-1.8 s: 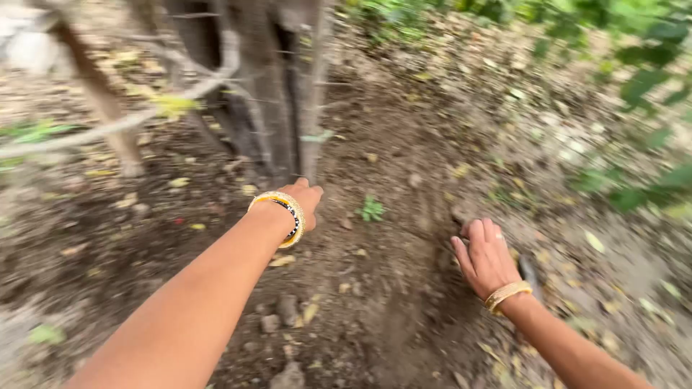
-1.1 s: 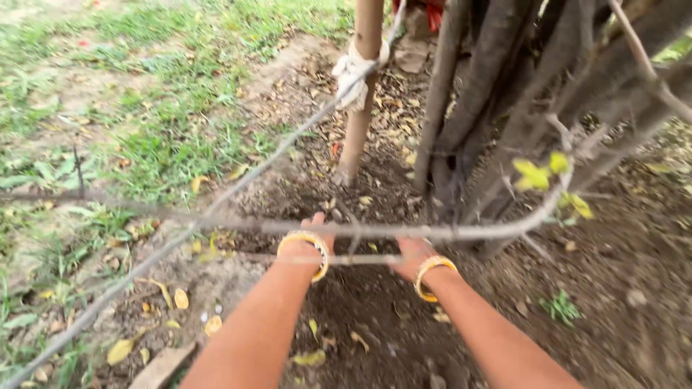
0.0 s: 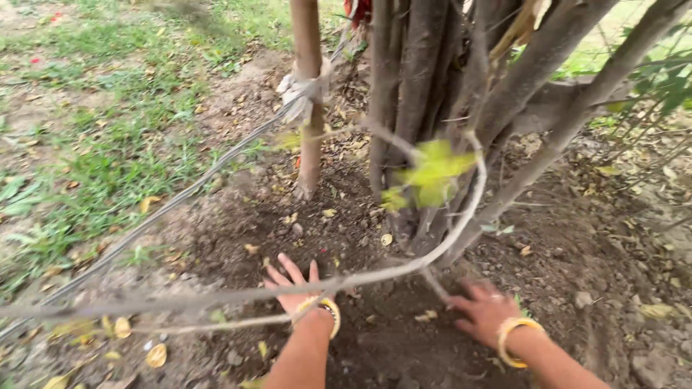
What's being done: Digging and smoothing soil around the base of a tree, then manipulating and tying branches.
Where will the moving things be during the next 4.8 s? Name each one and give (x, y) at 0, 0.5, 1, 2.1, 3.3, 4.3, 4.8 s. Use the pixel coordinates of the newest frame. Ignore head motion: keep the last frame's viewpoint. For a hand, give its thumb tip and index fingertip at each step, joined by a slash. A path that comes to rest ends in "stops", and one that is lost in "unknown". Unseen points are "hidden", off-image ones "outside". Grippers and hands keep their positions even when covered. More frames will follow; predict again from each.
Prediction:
loose brown soil: (389, 313) (423, 317) (379, 285) (380, 292) (411, 291) (410, 304) (437, 311)
left hand: (336, 284)/(311, 262) (429, 323)/(423, 286) (320, 257)/(300, 225) (340, 270)/(327, 240) (372, 240)/(361, 219) (385, 307)/(363, 270) (423, 316)/(377, 289)
right hand: (453, 328)/(445, 300) (432, 279)/(462, 260) (348, 314)/(338, 291) (421, 269)/(465, 260) (479, 238)/(476, 218) (396, 328)/(392, 301) (528, 321)/(518, 295)

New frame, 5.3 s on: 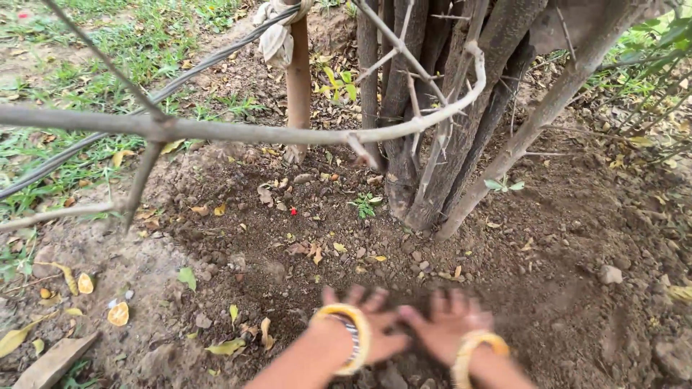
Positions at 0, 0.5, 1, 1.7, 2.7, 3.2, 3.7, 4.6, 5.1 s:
loose brown soil: (405, 297) (373, 289) (433, 302) (358, 261) (310, 218) (296, 214) (306, 224) (325, 250) (364, 255)
left hand: (404, 350)/(405, 318) (289, 259)/(275, 227) (431, 330)/(414, 288) (300, 238)/(300, 207) (288, 249)/(285, 214) (280, 233)/(282, 219) (287, 251)/(288, 236) (286, 243)/(288, 224) (344, 206)/(333, 185)
right hand: (403, 314)/(439, 289) (306, 333)/(301, 293) (510, 306)/(495, 280) (322, 278)/(339, 242) (308, 217)/(313, 200) (291, 185)/(301, 164) (329, 258)/(314, 242) (314, 230)/(314, 210) (372, 284)/(375, 251)

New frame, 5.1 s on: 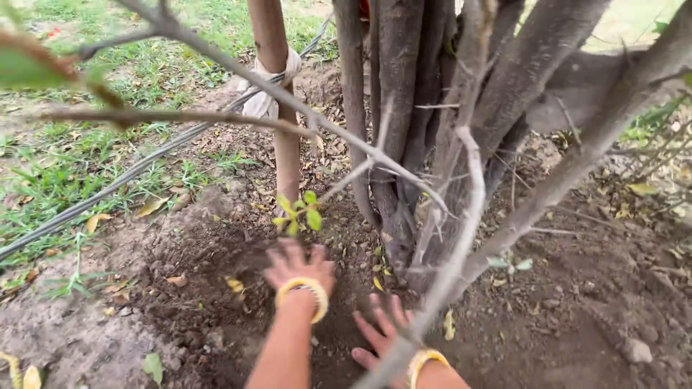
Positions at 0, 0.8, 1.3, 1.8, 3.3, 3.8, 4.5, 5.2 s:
loose brown soil: (351, 319) (393, 360) (390, 361) (432, 372) (420, 371) (397, 373) (380, 360) (381, 355)
left hand: (330, 265)/(318, 240) (264, 312)/(242, 280) (379, 386)/(363, 345) outside/(370, 362) (309, 348)/(282, 303) (383, 378)/(372, 337) (309, 358)/(287, 314) (311, 277)/(285, 252)
right hand: (360, 353)/(363, 313) (529, 352)/(534, 310) outside/(392, 366) (532, 380)/(522, 313) (540, 374)/(558, 336) outside/(390, 364) (456, 315)/(488, 283) outside/(393, 382)

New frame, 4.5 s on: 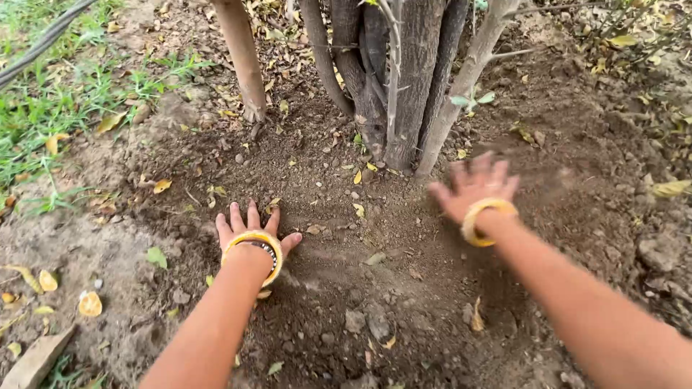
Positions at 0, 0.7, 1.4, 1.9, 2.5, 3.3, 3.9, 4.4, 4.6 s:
loose brown soil: (362, 232) (361, 225) (375, 233) (347, 250) (364, 263) (365, 269) (416, 265) (382, 253) (363, 248)
left hand: (298, 237)/(273, 205) (291, 171)/(263, 152) (397, 281)/(378, 248) (291, 296)/(294, 271) (442, 374)/(441, 312) (281, 318)/(275, 268) (540, 327)/(525, 267) (368, 255)/(360, 221) (301, 234)/(287, 197)
right hand: (428, 185)/(459, 157) (377, 282)/(372, 244) (388, 249)/(421, 218) (313, 361)/(300, 318) (461, 348)/(460, 294) (355, 378)/(335, 325) (556, 276)/(555, 227) (378, 244)/(411, 211) (303, 260)/(325, 227)

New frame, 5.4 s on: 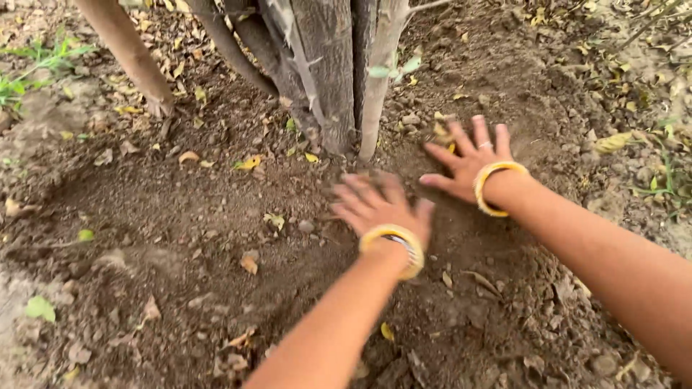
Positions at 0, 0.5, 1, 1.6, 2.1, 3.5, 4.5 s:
loose brown soil: (341, 232) (349, 227) (276, 234) (317, 213) (346, 221) (332, 244) (282, 247)
left hand: (427, 194)/(377, 168) (350, 229)/(357, 197) (146, 189)/(93, 158) (267, 144)/(240, 120) (277, 161)/(263, 139) (230, 211)/(182, 188) (89, 241)/(53, 210)
right hand: (423, 184)/(426, 144) (388, 144)/(400, 114) (328, 199)/(359, 162) (392, 188)/(390, 146) (387, 156)/(394, 149) (425, 227)/(429, 189) (155, 323)/(176, 277)

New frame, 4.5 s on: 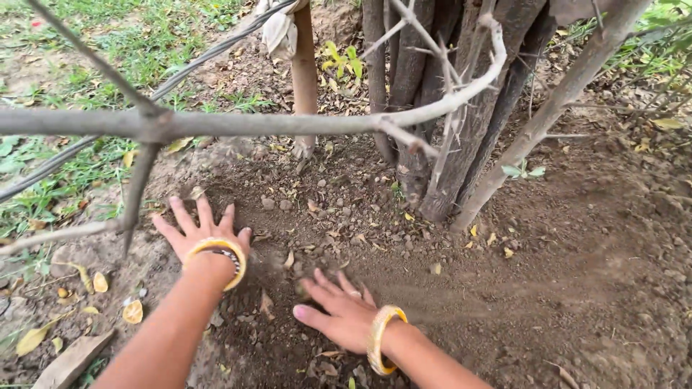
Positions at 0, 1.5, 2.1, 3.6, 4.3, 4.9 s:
loose brown soil: (389, 281) (445, 288) (486, 286) (505, 245) (509, 259) (505, 281)
left hand: (247, 232)/(230, 203) (398, 280)/(392, 244) (473, 283)/(484, 258) (499, 216)/(487, 189) (496, 233)/(488, 206) (470, 291)/(472, 266)
right hand: (297, 310)/(303, 279) (434, 260)/(483, 225) (492, 288)/(489, 249) (467, 166)/(454, 170) (497, 205)/(504, 190) (478, 253)/(501, 249)

